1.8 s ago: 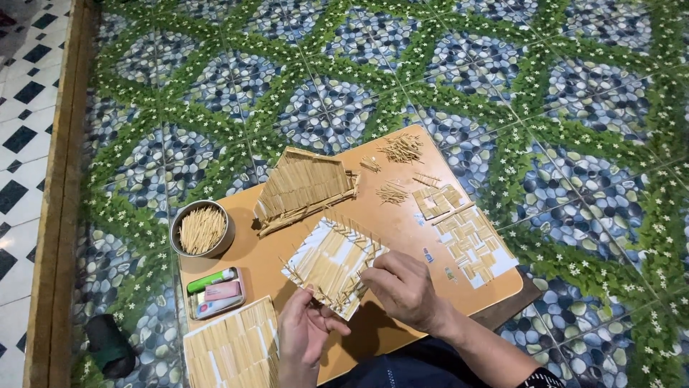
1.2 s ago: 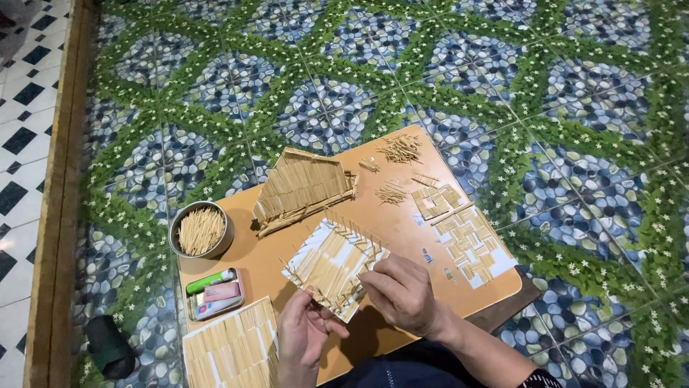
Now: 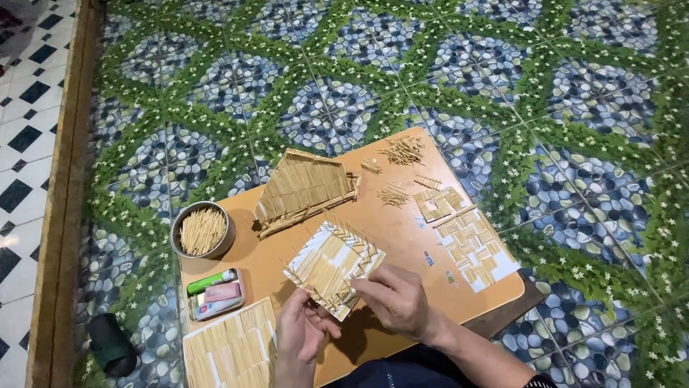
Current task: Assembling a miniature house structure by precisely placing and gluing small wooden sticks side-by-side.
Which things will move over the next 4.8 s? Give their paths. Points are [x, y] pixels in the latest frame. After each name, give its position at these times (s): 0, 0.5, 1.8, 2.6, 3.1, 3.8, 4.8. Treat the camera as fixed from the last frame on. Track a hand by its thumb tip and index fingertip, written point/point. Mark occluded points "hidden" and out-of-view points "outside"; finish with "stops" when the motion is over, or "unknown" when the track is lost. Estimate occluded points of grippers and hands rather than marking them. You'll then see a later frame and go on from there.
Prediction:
left hand: [304, 291]/[316, 286] [306, 293]/[318, 289] [305, 293]/[317, 293] [311, 286]/[319, 284] [309, 289]/[303, 273] [340, 305]/[332, 289] [336, 305]/[340, 300]
right hand: [357, 290]/[354, 284] [357, 291]/[354, 292] [371, 288]/[368, 285] [369, 290]/[365, 286] [365, 289]/[362, 290] [367, 293]/[362, 289] [364, 291]/[354, 291]

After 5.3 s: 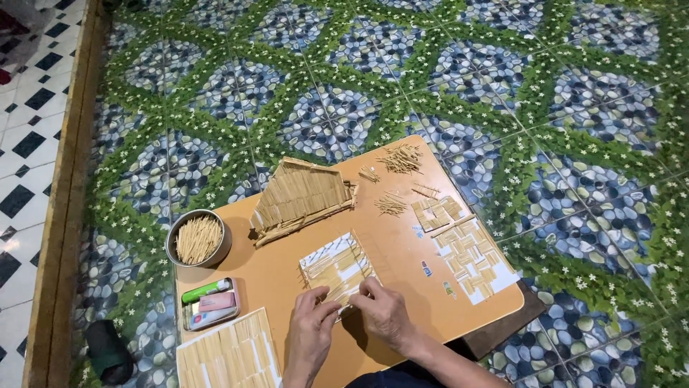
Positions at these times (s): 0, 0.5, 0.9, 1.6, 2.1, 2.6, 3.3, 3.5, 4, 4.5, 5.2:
square stick panel with lattice railing: [338, 275] [339, 275] [339, 275] [339, 275] [342, 276] [341, 275] [341, 272] [341, 272] [342, 272] [344, 271] [352, 251]
left hand: [335, 314]/[340, 308] [336, 316]/[338, 312] [337, 318]/[339, 312] [338, 318]/[336, 296] [346, 339]/[339, 315] [348, 335]/[334, 311] [349, 334]/[332, 307] [350, 333]/[332, 306] [350, 333]/[331, 306] [348, 336]/[338, 309] [329, 290]/[328, 269]
right hand: [360, 300]/[352, 300] [357, 300]/[350, 295] [355, 300]/[351, 297] [355, 301]/[350, 296] [354, 310]/[349, 304] [355, 309]/[349, 303] [356, 310]/[347, 301] [354, 310]/[347, 301] [352, 311]/[347, 302] [356, 309]/[351, 298] [362, 293]/[362, 289]

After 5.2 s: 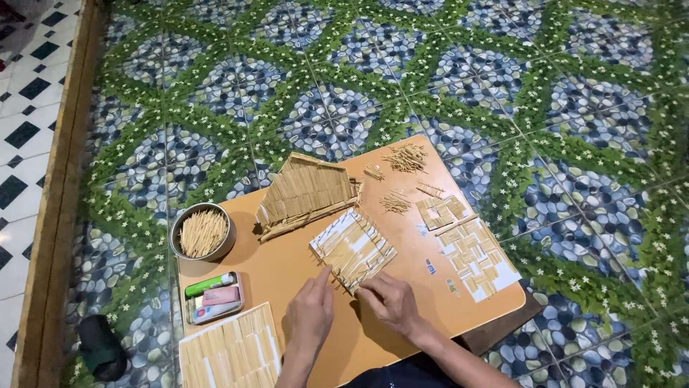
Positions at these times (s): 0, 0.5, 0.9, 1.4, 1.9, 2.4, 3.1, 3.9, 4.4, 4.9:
left hand: [328, 288]/[327, 267] [332, 278]/[333, 263] [332, 277]/[332, 266] [333, 284]/[328, 272] [333, 282]/[335, 278] [341, 290]/[343, 284] [340, 290]/[344, 284] [341, 289]/[346, 282] [331, 288]/[330, 280] [328, 290]/[335, 281]

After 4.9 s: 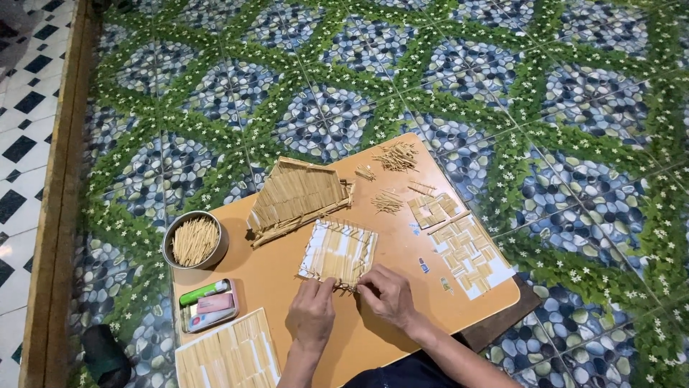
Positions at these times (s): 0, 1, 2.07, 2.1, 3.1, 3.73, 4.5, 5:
left hand: [325, 290]/[332, 280] [333, 286]/[340, 276] [349, 286]/[349, 271] [350, 285]/[350, 271] [354, 288]/[353, 270] [344, 296]/[340, 281] [342, 294]/[343, 290] [344, 294]/[343, 291]
right hand: [361, 288]/[362, 285] [372, 284]/[368, 278] [370, 283]/[369, 282] [371, 283]/[369, 282] [382, 282]/[380, 285] [394, 287]/[396, 293] [388, 287]/[387, 291] [387, 287]/[387, 291]

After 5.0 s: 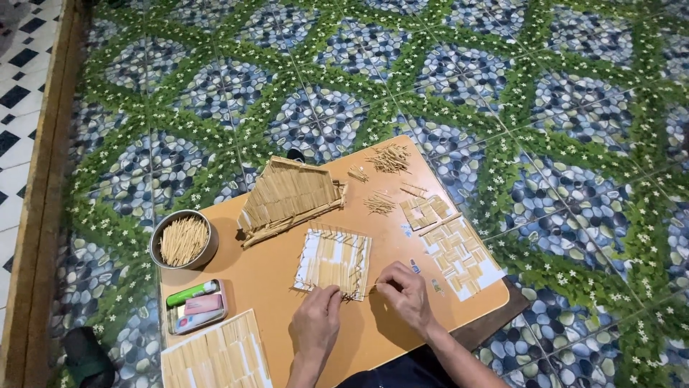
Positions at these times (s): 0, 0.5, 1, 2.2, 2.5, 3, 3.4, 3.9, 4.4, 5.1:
square stick panel with lattice railing: [334, 263] [333, 263] [331, 264] [336, 266] [339, 266] [335, 267] [334, 267] [325, 264] [318, 267] [315, 266]
thin wooden stick: [369, 288] [366, 286] [363, 286] [361, 298] [361, 299] [360, 301] hidden hidden hidden hidden
left hand: [337, 294]/[336, 291] [338, 294]/[337, 291] [337, 298]/[335, 293] [336, 299]/[336, 287] [337, 298]/[337, 294] [339, 299]/[338, 296] [339, 301]/[336, 297] [337, 302]/[332, 288] [329, 301]/[325, 286] [323, 302]/[320, 289]
right hand: [380, 288]/[380, 291] [379, 285]/[378, 287] [377, 286]/[374, 288] [372, 301]/[375, 303] [374, 302]/[376, 304] [372, 303]/[375, 307] [369, 301]/[374, 302] [362, 293]/[368, 295] [357, 295]/[349, 286] [354, 293]/[346, 289]

